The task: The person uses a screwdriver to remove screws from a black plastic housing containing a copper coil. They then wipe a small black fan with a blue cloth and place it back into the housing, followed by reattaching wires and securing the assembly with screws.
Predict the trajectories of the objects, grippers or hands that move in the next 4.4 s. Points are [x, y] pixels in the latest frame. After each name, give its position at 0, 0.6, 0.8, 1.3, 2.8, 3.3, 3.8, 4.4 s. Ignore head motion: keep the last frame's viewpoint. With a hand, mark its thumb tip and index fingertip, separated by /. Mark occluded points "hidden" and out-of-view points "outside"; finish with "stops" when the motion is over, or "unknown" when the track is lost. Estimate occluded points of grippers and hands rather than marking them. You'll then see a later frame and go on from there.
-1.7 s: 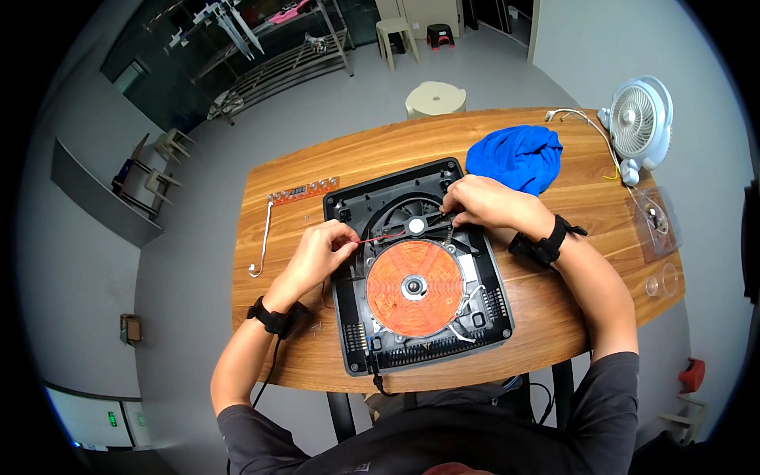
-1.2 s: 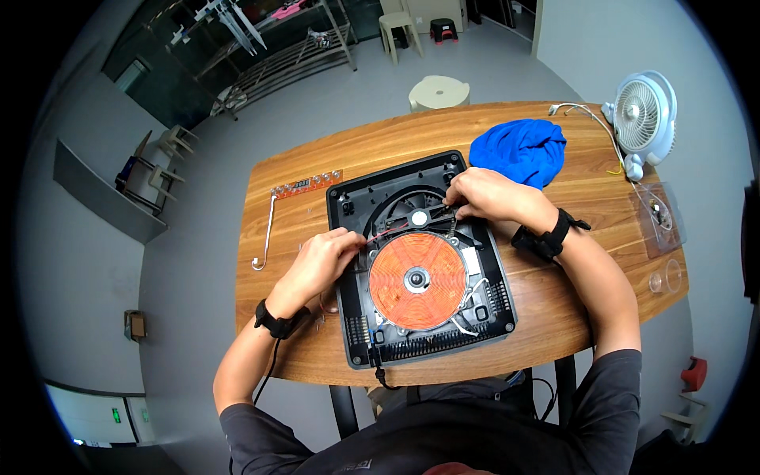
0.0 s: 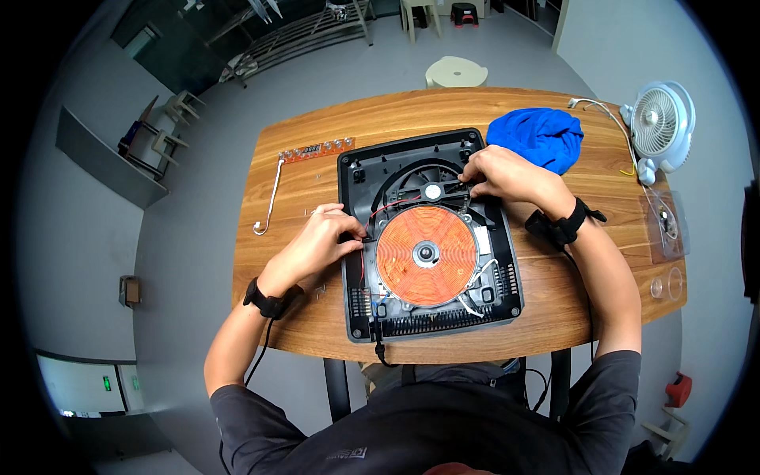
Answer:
left hand: [360, 245]/[359, 236] [364, 245]/[361, 237] [365, 243]/[362, 236] [364, 230]/[360, 225] [368, 229]/[364, 221] [382, 295]/[377, 283] [374, 278]/[372, 273] [375, 276]/[372, 272]

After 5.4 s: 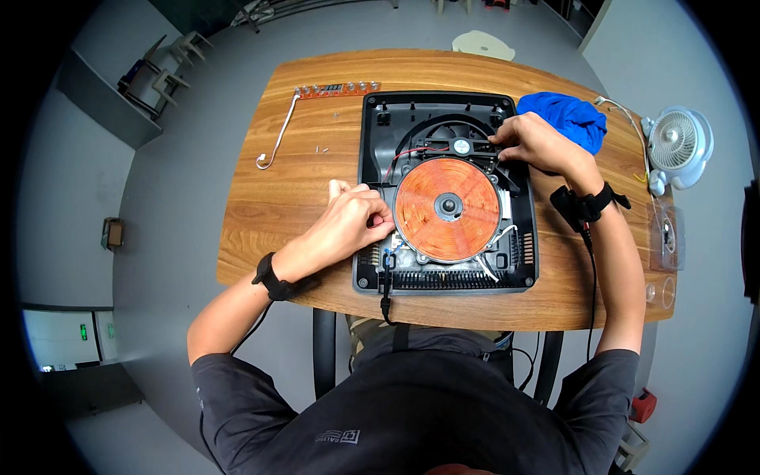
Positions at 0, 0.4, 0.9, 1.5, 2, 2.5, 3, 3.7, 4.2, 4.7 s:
stars-and-stripes handled screwdriver: hidden hidden hidden hidden hidden hidden hidden [579, 208] [585, 203] [597, 189]
small silver screw: [325, 150] [325, 150] [325, 150] [325, 150] [325, 150] [325, 150] hidden hidden hidden [361, 114]
left hand: [388, 226]/[379, 224] [388, 228]/[378, 225] [371, 189]/[370, 173] [370, 242]/[377, 194] [362, 179]/[364, 159] [312, 151]/[312, 144] [326, 152]/[327, 146] [325, 149]/[331, 144] [326, 141]/[331, 138] [354, 114]/[353, 115]
right hand: [504, 159]/[497, 142] [502, 160]/[495, 141] [499, 159]/[491, 143] [495, 159]/[488, 142] [496, 159]/[487, 141] [499, 158]/[491, 140] [506, 158]/[491, 135] [572, 208]/[584, 197] [582, 212]/[591, 204] [593, 192]/[595, 184]

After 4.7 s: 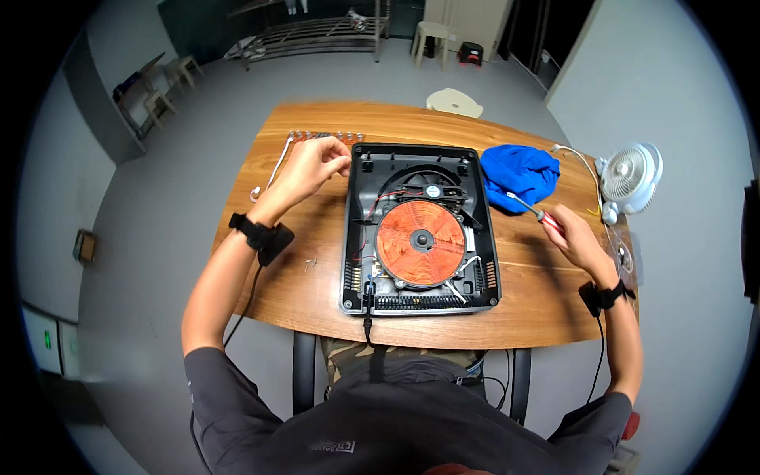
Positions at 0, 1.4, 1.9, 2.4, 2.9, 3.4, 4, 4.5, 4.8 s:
stars-and-stripes handled screwdriver: [549, 221] [466, 196] [485, 190] [507, 174] [506, 163] [490, 166] [485, 165] stops
small silver screw: [350, 160] [408, 183] [428, 181] [451, 177] [474, 187] hidden hidden hidden hidden
left hand: [342, 160]/[340, 161] [404, 180]/[406, 179] [421, 183]/[425, 177] [425, 191]/[426, 156] [426, 199]/[431, 188] [428, 198]/[430, 194] stops
right hand: [545, 224]/[546, 217] [478, 214]/[472, 190] [495, 200]/[488, 184] [525, 179]/[524, 169] [510, 157]/[522, 142] [489, 158]/[501, 139] [484, 156]/[498, 138] [480, 155]/[495, 141] [484, 137]/[496, 131]

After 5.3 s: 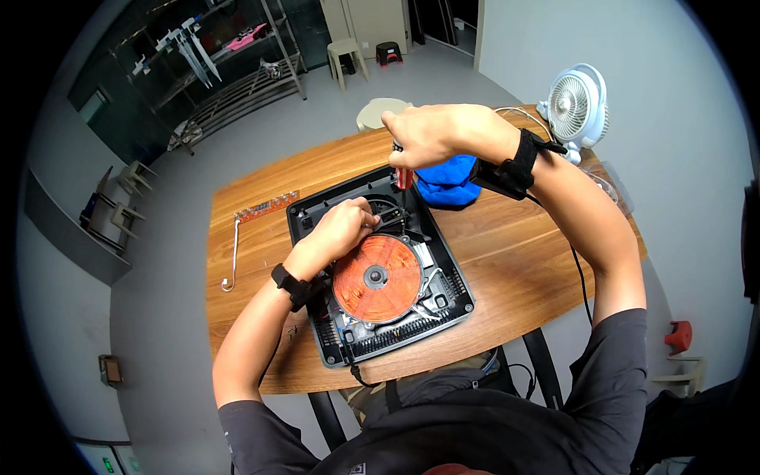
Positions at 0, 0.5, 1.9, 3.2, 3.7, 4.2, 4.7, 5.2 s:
right hand: [381, 150]/[410, 141] [387, 144]/[395, 129] [384, 159]/[386, 137] [389, 172]/[400, 151] [388, 172]/[403, 151] [392, 179]/[404, 158] [397, 167]/[410, 153] [400, 173]/[396, 149]

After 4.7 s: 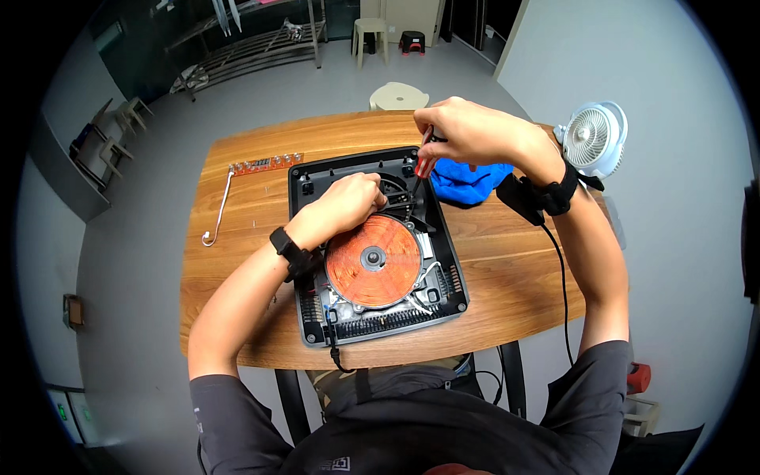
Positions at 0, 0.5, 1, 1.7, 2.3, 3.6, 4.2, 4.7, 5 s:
small silver screw: [253, 223] [253, 223] [253, 223] [253, 223] [253, 223] hidden [254, 223] [272, 222] [284, 221]
left hand: [375, 206]/[377, 206] [376, 210]/[381, 204] [375, 207]/[381, 204] [376, 207]/[381, 206] [374, 209]/[382, 206] [274, 239]/[277, 231] [247, 233]/[247, 224] [253, 224]/[254, 220] [254, 222]/[256, 220]
right hand: [422, 151]/[438, 140] [425, 158]/[426, 133] [425, 152]/[430, 130] [414, 146]/[431, 126] [410, 148]/[429, 129] [406, 152]/[421, 141] [400, 149]/[410, 137] [399, 152]/[417, 138] [395, 153]/[410, 139]

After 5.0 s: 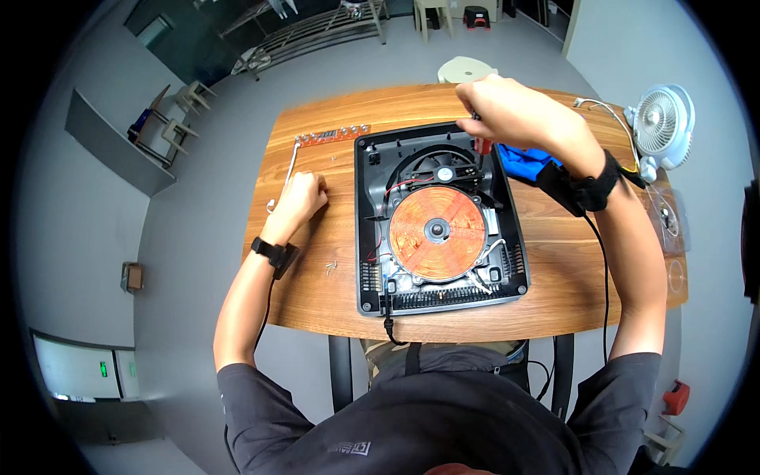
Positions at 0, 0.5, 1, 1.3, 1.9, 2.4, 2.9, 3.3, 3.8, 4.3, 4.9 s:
stars-and-stripes handled screwdriver: [482, 144] [478, 127] [422, 144] [419, 150] [426, 156] [429, 151] [428, 154] [428, 151] [426, 138] [416, 145] [413, 144]
small silver screw: [350, 189] [375, 187] [392, 187] [390, 189] [400, 190] [398, 186] [400, 189] [404, 187] hidden hidden hidden
left hand: [320, 190]/[322, 188] [368, 188]/[371, 181] [388, 191]/[388, 181] [387, 192]/[388, 183] [395, 193]/[396, 182] [394, 188]/[396, 177] [396, 193]/[401, 170] [399, 192]/[403, 163] [403, 189]/[403, 167] stops
right hand: [461, 123]/[477, 110] [470, 115]/[485, 98] [425, 135]/[433, 108] [421, 141]/[430, 114] [430, 146]/[443, 120] [438, 138]/[444, 116] [441, 145]/[446, 122] [440, 138]/[443, 111] [433, 126]/[429, 99] [422, 131]/[419, 106] [415, 127]/[411, 105]

